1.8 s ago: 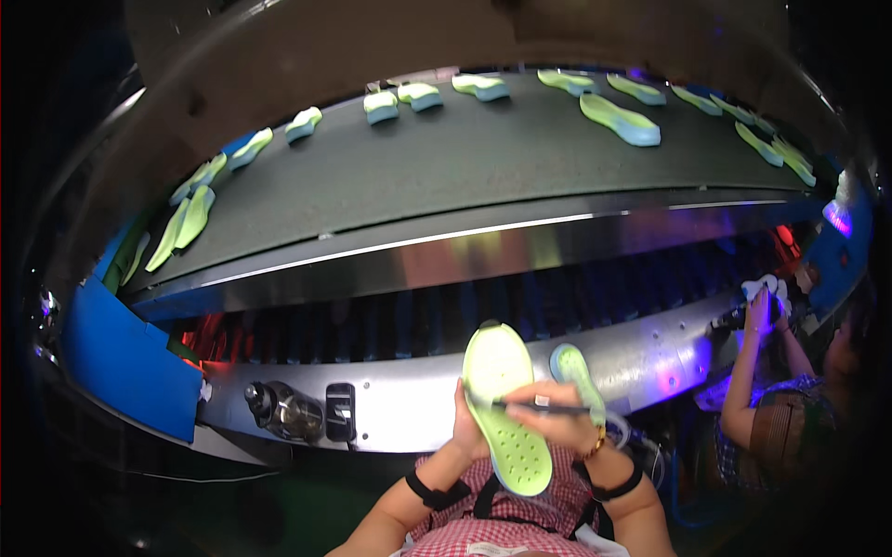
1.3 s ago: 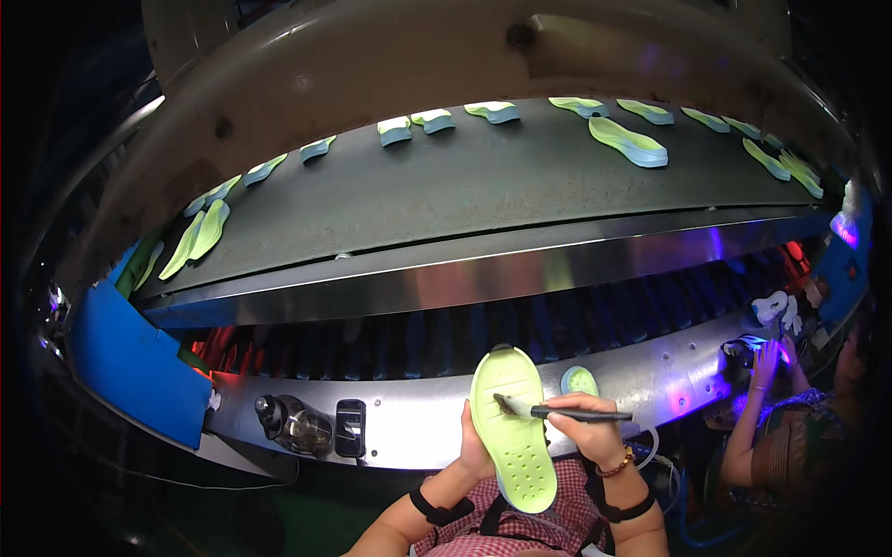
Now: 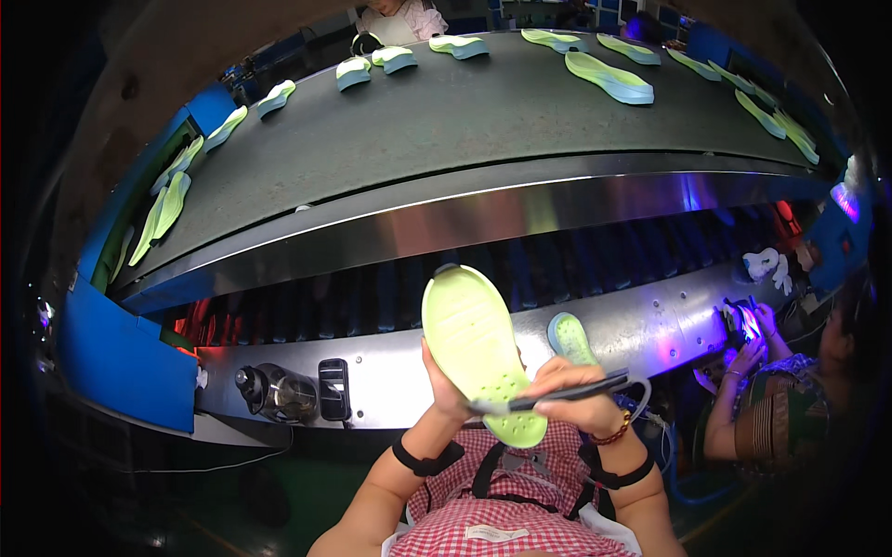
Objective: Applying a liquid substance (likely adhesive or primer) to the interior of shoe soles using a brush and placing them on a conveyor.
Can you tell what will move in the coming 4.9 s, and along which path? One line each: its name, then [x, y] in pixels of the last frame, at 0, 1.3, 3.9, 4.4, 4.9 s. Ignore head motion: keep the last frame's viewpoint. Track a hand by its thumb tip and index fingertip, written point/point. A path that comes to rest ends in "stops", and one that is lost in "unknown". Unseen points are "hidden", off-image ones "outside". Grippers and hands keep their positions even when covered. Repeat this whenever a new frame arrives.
green and blue shoe sole: [482, 356] [437, 348] hidden [457, 368] [453, 314]
black-handled glue brush with tube: [552, 397] [556, 420] hidden [548, 404] [547, 394]
left hand: [422, 336]/[494, 318] [373, 347]/[444, 312] unknown
right hand: [537, 398]/[531, 381] [537, 428]/[527, 411] unknown

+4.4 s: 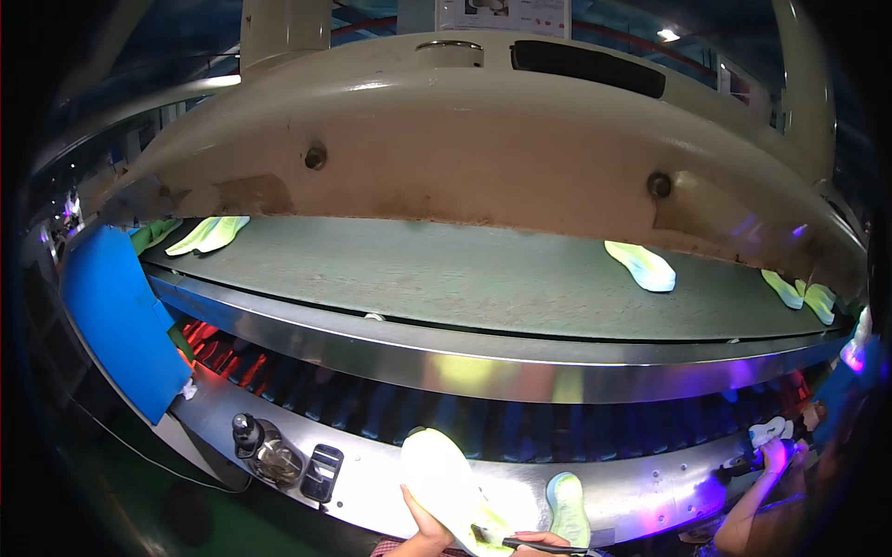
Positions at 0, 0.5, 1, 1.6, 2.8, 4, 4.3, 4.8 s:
green and blue shoe sole: [454, 496] [474, 451] [545, 454] [547, 516] [503, 527] hidden hidden [491, 521]
black-handled glue brush with tube: [531, 544] [538, 536] [546, 546] outside [543, 536] [536, 534] stops
left hand: [398, 487]/[453, 466] [446, 503]/[497, 477] [479, 479]/[518, 475] [511, 500]/[523, 516] [482, 480]/[526, 496] unknown
right hand: [520, 551]/[512, 541] [524, 545]/[526, 532] [535, 556]/[529, 540] outside [532, 542]/[532, 533] [523, 535]/[517, 530] stops

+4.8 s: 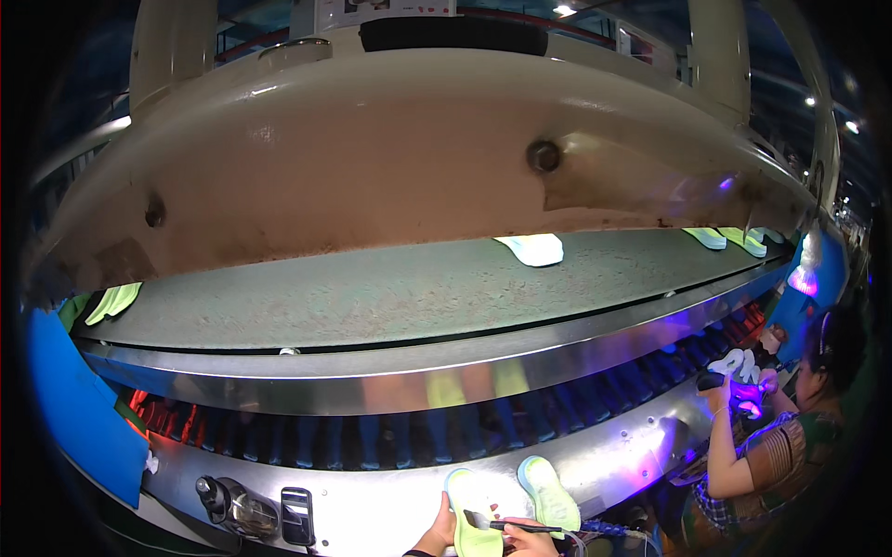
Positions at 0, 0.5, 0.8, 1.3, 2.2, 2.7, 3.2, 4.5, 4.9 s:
green and blue shoe sole: [472, 521] [472, 520] [457, 519] [446, 515] [451, 520] [454, 517] [464, 517] [486, 503] [474, 492]
black-handled glue brush with tube: [516, 526] [515, 525] [505, 519] [503, 522] [508, 527] [508, 519] [513, 521] [554, 513] [561, 542]
left hand: [441, 491]/[489, 496] [441, 488]/[487, 494] [428, 494]/[466, 495] [424, 484]/[457, 485] [426, 487]/[457, 487] [428, 487]/[458, 487] [432, 490]/[471, 489] [418, 482]/[490, 461] [411, 482]/[475, 454]
right hand: [510, 529]/[500, 526] [509, 530]/[499, 524] [498, 523]/[491, 517] [490, 524]/[480, 516] [495, 529]/[486, 525] [495, 520]/[487, 514] [503, 524]/[495, 517] [548, 530]/[546, 517] [553, 555]/[547, 544]

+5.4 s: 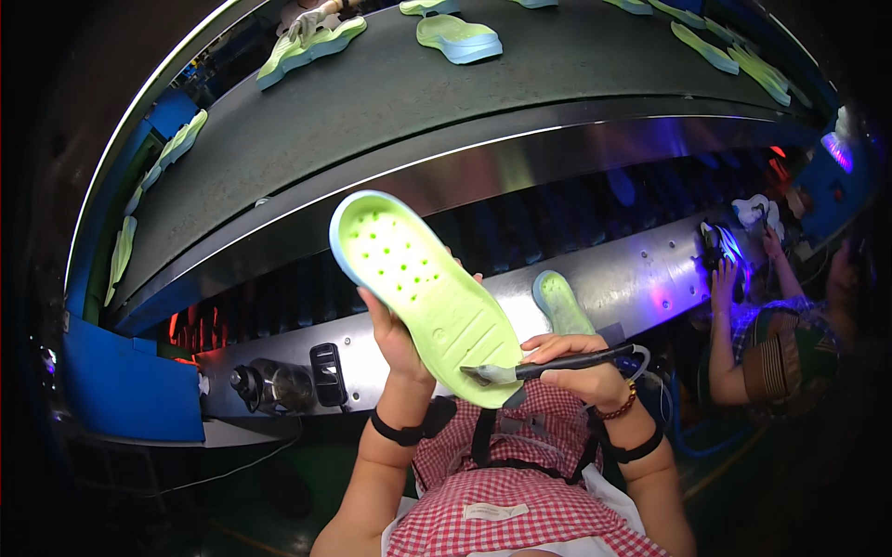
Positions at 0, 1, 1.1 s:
green and blue shoe sole: [428, 299] [511, 283] [525, 292]
black-handled glue brush with tube: [549, 365] [557, 405] [557, 391]
left hand: [363, 295]/[437, 255] [444, 296]/[490, 291] [454, 302]/[497, 299]
right hand: [543, 383]/[534, 365] [535, 424]/[523, 412] [539, 417]/[526, 405]

